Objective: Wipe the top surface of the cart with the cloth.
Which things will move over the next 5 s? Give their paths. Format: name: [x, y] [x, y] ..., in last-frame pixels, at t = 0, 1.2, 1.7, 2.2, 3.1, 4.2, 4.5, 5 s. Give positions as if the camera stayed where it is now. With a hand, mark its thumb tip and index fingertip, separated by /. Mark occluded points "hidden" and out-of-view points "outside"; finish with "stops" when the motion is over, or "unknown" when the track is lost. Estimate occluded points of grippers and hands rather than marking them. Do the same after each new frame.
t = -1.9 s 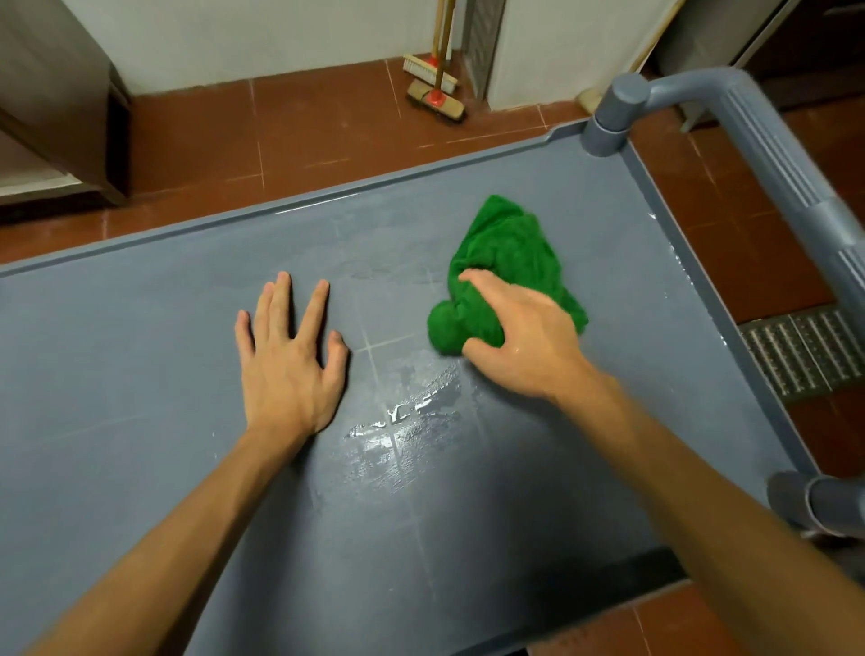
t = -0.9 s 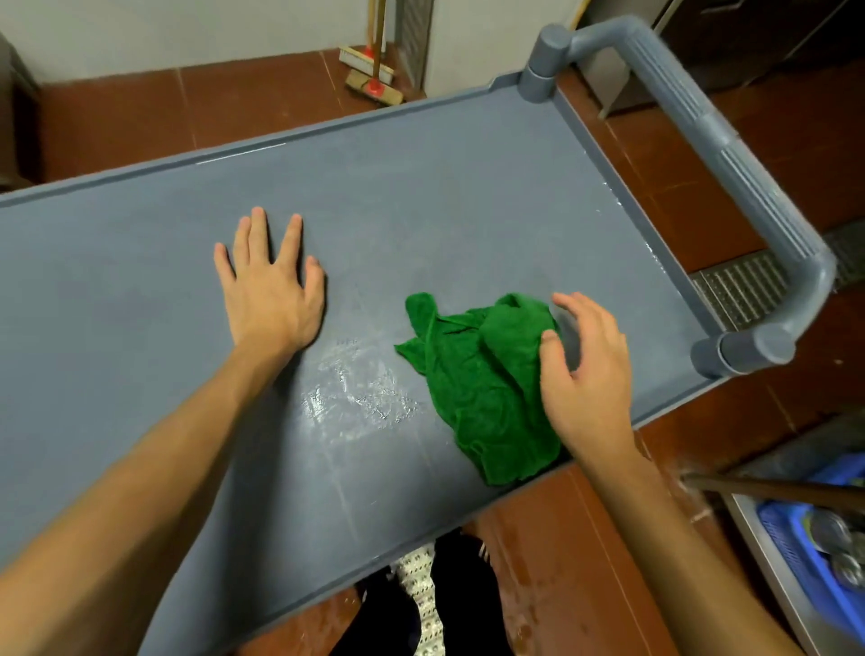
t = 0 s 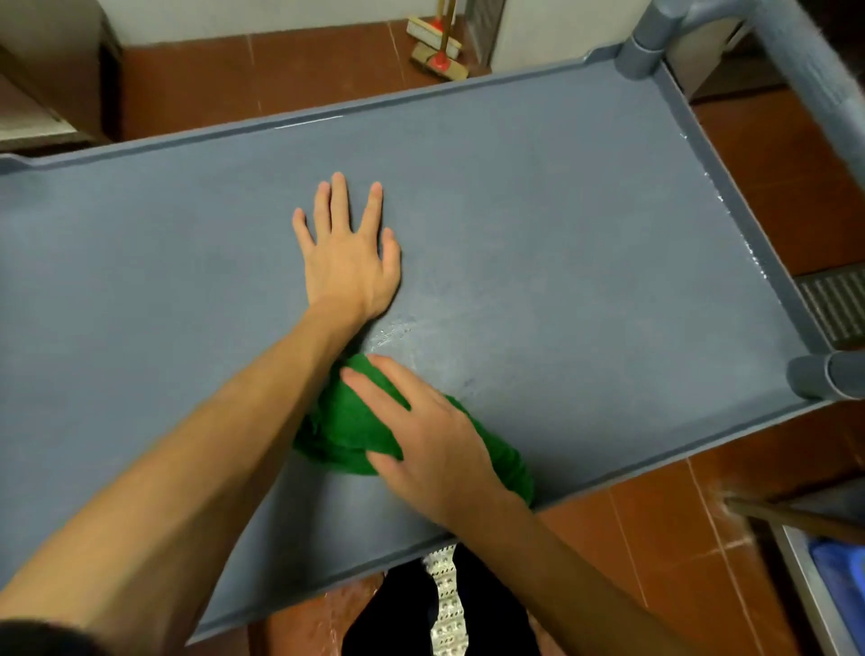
green cloth: [372, 422] [134, 603] [349, 536] [375, 524] [382, 296] [357, 373] [325, 557] [564, 397]
left hand: [385, 232]/[371, 188] [17, 578]/[14, 511] [39, 570]/[39, 504] [213, 394]/[197, 348] [235, 331]/[240, 293] [228, 330]/[244, 289] [224, 333]/[244, 290] [385, 324]/[382, 282]
right hand: [379, 453]/[352, 370] [157, 626]/[97, 589] [403, 534]/[339, 519] [435, 531]/[367, 483] [396, 315]/[381, 257] [370, 384]/[343, 335] [351, 581]/[296, 541] [584, 413]/[581, 337]

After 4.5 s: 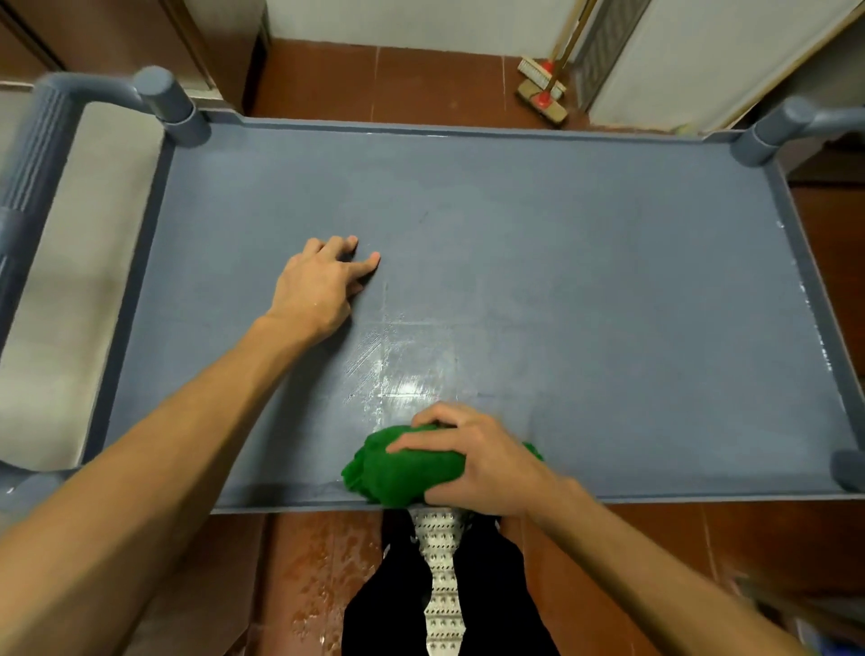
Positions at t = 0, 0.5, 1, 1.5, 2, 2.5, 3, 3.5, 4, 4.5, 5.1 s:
green cloth: [408, 464] [631, 386] [733, 396] [760, 295] [725, 169] [746, 209] [789, 348] [792, 361] [701, 234] [443, 214] [417, 321]
left hand: [352, 278]/[373, 248] [486, 298]/[488, 265] [645, 342]/[645, 298] [640, 338]/[643, 293] [644, 324]/[646, 279] [646, 325]/[649, 280] [652, 330]/[650, 284] [436, 244]/[409, 214] [390, 262]/[367, 226] [387, 262]/[366, 224] [348, 256]/[349, 229]
right hand: [424, 488]/[388, 445] [645, 404]/[658, 338] [684, 431]/[787, 377] [772, 321]/[808, 274] [745, 186]/[765, 138] [769, 237]/[782, 194] [782, 381]/[840, 355] [773, 375]/outside [699, 230]/[752, 225] [430, 233]/[452, 189] [426, 351]/[411, 304]

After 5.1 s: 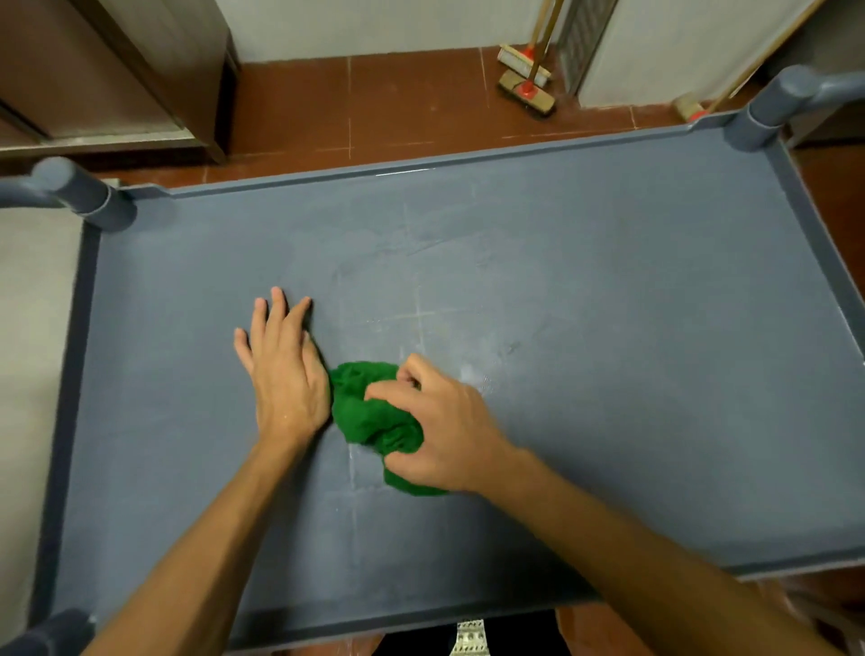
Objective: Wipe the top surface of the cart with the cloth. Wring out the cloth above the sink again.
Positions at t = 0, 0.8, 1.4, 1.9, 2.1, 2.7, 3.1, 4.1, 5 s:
green cloth: [378, 417] [435, 382] [540, 387] [531, 430] [461, 481] [214, 566] [361, 377] outside hidden
left hand: [299, 341]/[301, 304] [307, 342]/[305, 301] [301, 352]/[301, 321] [184, 556]/[197, 507] [182, 554]/[196, 507] [152, 555]/[167, 503] [156, 548]/[165, 500] outside/[110, 598] unknown
right hand: [390, 452]/[369, 396] [434, 406]/[430, 357] [545, 410]/[555, 349] [548, 483]/[540, 390] [459, 546]/[463, 439] [244, 609]/[209, 542] [387, 392]/[384, 335] outside unknown

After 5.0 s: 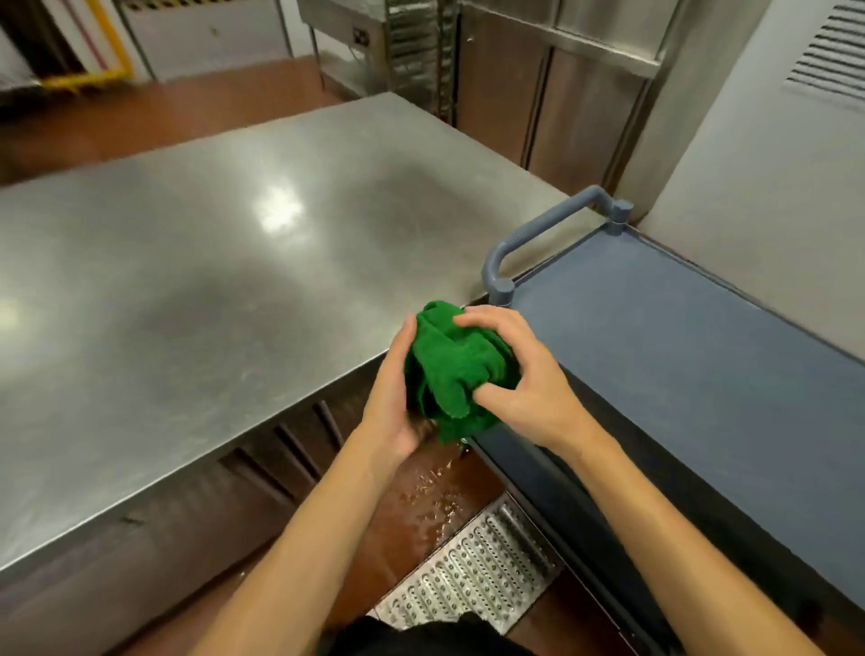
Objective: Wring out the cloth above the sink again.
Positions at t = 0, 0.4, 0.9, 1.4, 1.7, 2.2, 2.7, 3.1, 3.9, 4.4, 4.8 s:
green cloth: [457, 368] [128, 434] outside outside outside outside outside outside outside outside outside
left hand: [419, 322]/[461, 333] [93, 416]/[118, 403] outside outside outside outside outside outside outside outside outside
right hand: [481, 392]/[454, 328] [162, 474]/[167, 378] outside outside outside outside outside outside outside outside outside

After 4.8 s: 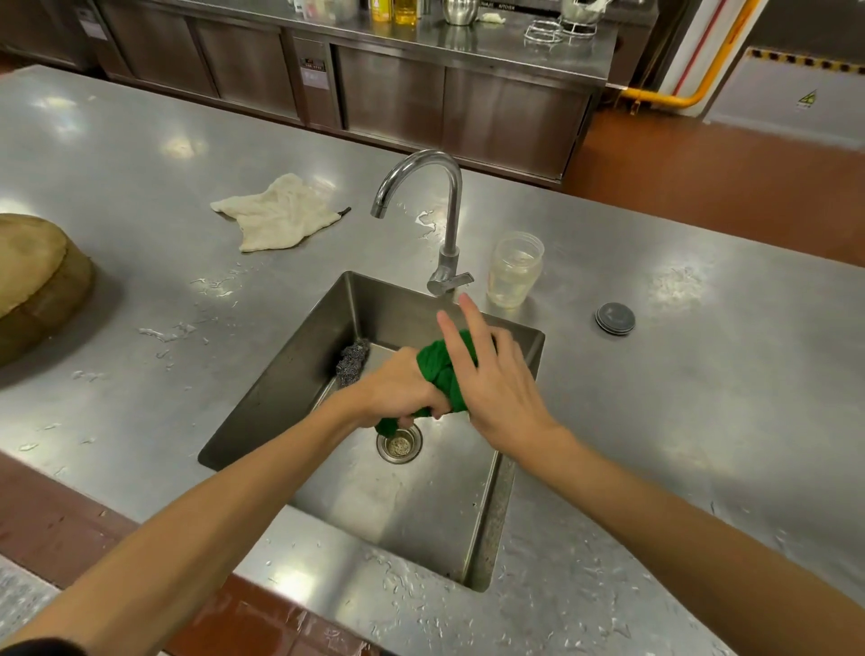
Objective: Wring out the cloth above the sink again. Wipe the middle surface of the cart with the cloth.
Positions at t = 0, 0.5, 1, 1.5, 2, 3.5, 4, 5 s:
green cloth: [439, 372] [444, 347] [442, 349] [544, 384] outside hidden hidden hidden
left hand: [435, 414]/[429, 395] [416, 343]/[425, 325] [418, 341]/[423, 324] [517, 388]/[534, 334] outside unknown
right hand: [483, 392]/[453, 314] [436, 385]/[451, 378] [427, 400]/[441, 378] [563, 372]/[544, 379] outside unknown

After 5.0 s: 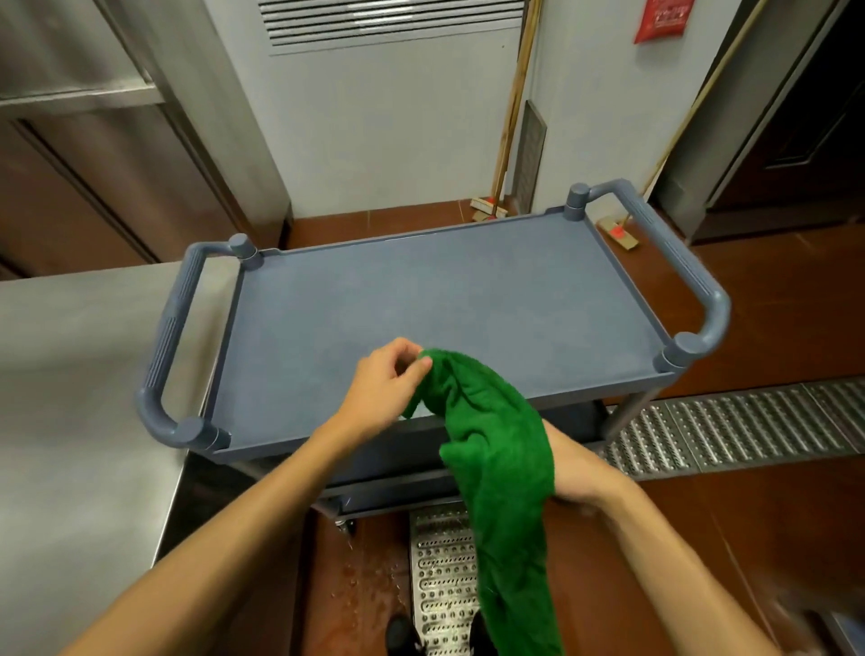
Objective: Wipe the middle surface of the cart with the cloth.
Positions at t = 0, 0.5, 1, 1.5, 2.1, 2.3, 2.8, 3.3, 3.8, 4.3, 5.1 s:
green cloth: [497, 460] [505, 417] [476, 388] [464, 399] [304, 431] [307, 423] [400, 389] [327, 380] [389, 464] [422, 462] [453, 373]
left hand: [429, 356]/[429, 364] [477, 406]/[486, 415] [345, 387]/[354, 389] [280, 412]/[271, 392] [266, 407]/[260, 383] [271, 409]/[261, 383] [273, 409]/[262, 385] [314, 403]/[300, 366] [411, 482]/[395, 447] [430, 462]/[429, 451] [345, 435]/[355, 425]
right hand: [482, 462]/[477, 425] [501, 398]/[492, 403] [505, 386]/[495, 386] [474, 404]/[465, 385] [294, 435]/[290, 418] [312, 418]/[304, 411] [433, 359]/[428, 348] [351, 377]/[342, 362] [393, 476]/[396, 442] [434, 486]/[438, 453] [468, 363]/[459, 348]

